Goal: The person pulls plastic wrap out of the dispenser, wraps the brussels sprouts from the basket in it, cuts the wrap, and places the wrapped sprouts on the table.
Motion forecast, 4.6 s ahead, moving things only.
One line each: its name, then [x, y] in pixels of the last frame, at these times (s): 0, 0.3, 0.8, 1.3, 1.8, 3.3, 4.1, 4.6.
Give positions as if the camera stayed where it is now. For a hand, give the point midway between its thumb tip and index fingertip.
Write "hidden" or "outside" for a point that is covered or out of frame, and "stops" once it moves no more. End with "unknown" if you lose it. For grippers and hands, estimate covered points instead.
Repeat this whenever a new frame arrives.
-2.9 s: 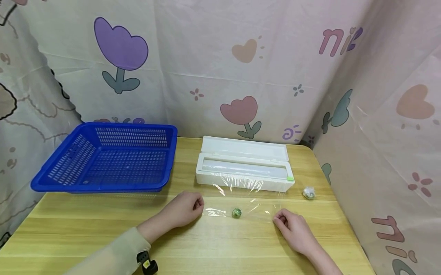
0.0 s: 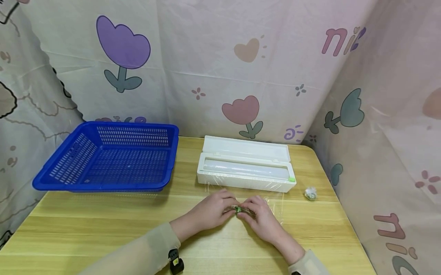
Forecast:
green brussels sprout: [238, 210] [237, 209] [239, 206] [239, 203] [237, 200] [239, 195] stops
left hand: [235, 212] [235, 213] [234, 210] [234, 205] [236, 202] [234, 198] stops
right hand: [233, 215] [233, 213] [235, 211] [233, 206] [234, 202] stops

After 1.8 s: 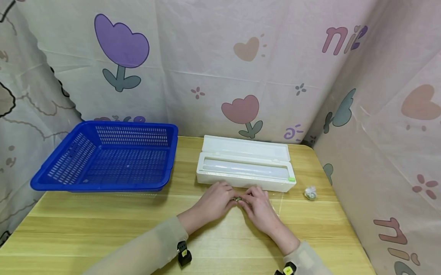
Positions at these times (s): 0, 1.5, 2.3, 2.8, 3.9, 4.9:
clear plastic wrap sheet: [242, 196] [243, 194] [243, 195] [242, 196] [247, 200] [250, 200]
left hand: [235, 202] [233, 198] [233, 197] [231, 197] [228, 193] [232, 199]
right hand: [234, 202] [235, 197] [235, 200] [236, 199] [251, 194] [283, 182]

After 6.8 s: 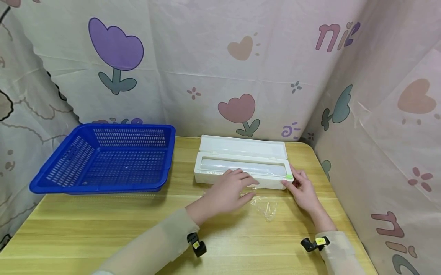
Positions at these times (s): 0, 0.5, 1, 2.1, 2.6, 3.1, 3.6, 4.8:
left hand: [254, 191] [277, 178] [283, 176] [291, 188] [291, 191] [289, 190] [287, 190] [285, 192]

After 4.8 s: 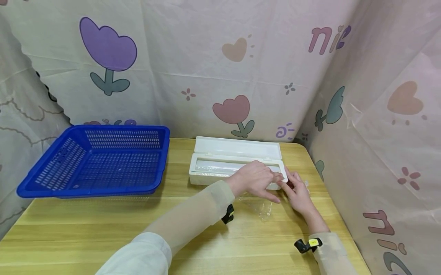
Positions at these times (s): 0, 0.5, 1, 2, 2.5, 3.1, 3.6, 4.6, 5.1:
green slide cutter of the dispenser: [282, 176] [282, 177] [282, 177] [274, 176] [269, 176] [261, 175] [253, 174] [245, 174] [241, 173]
left hand: [280, 192] [279, 192] [280, 191] [269, 188] [265, 188] [255, 188] [248, 187] [239, 186] [235, 186]

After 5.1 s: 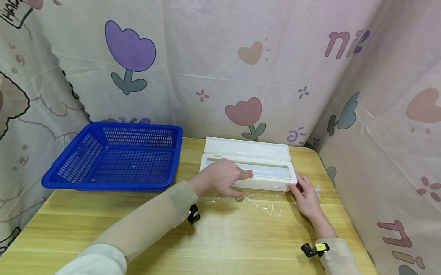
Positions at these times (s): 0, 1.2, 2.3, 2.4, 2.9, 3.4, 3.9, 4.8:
green slide cutter of the dispenser: [252, 175] [251, 175] [229, 173] [227, 173] [229, 173] [228, 173] [228, 173] [216, 171]
left hand: [245, 188] [245, 187] [222, 184] [221, 184] [222, 184] [222, 184] [221, 184] [209, 182]

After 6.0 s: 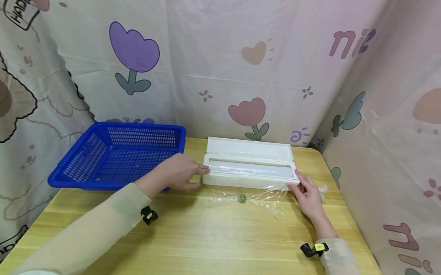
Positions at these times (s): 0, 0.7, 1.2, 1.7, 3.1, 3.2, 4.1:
left hand: [200, 180] [200, 180] [207, 174] [208, 175] stops
right hand: [290, 178] [290, 178] [290, 178] [293, 184] [286, 186] [286, 186] [286, 189]

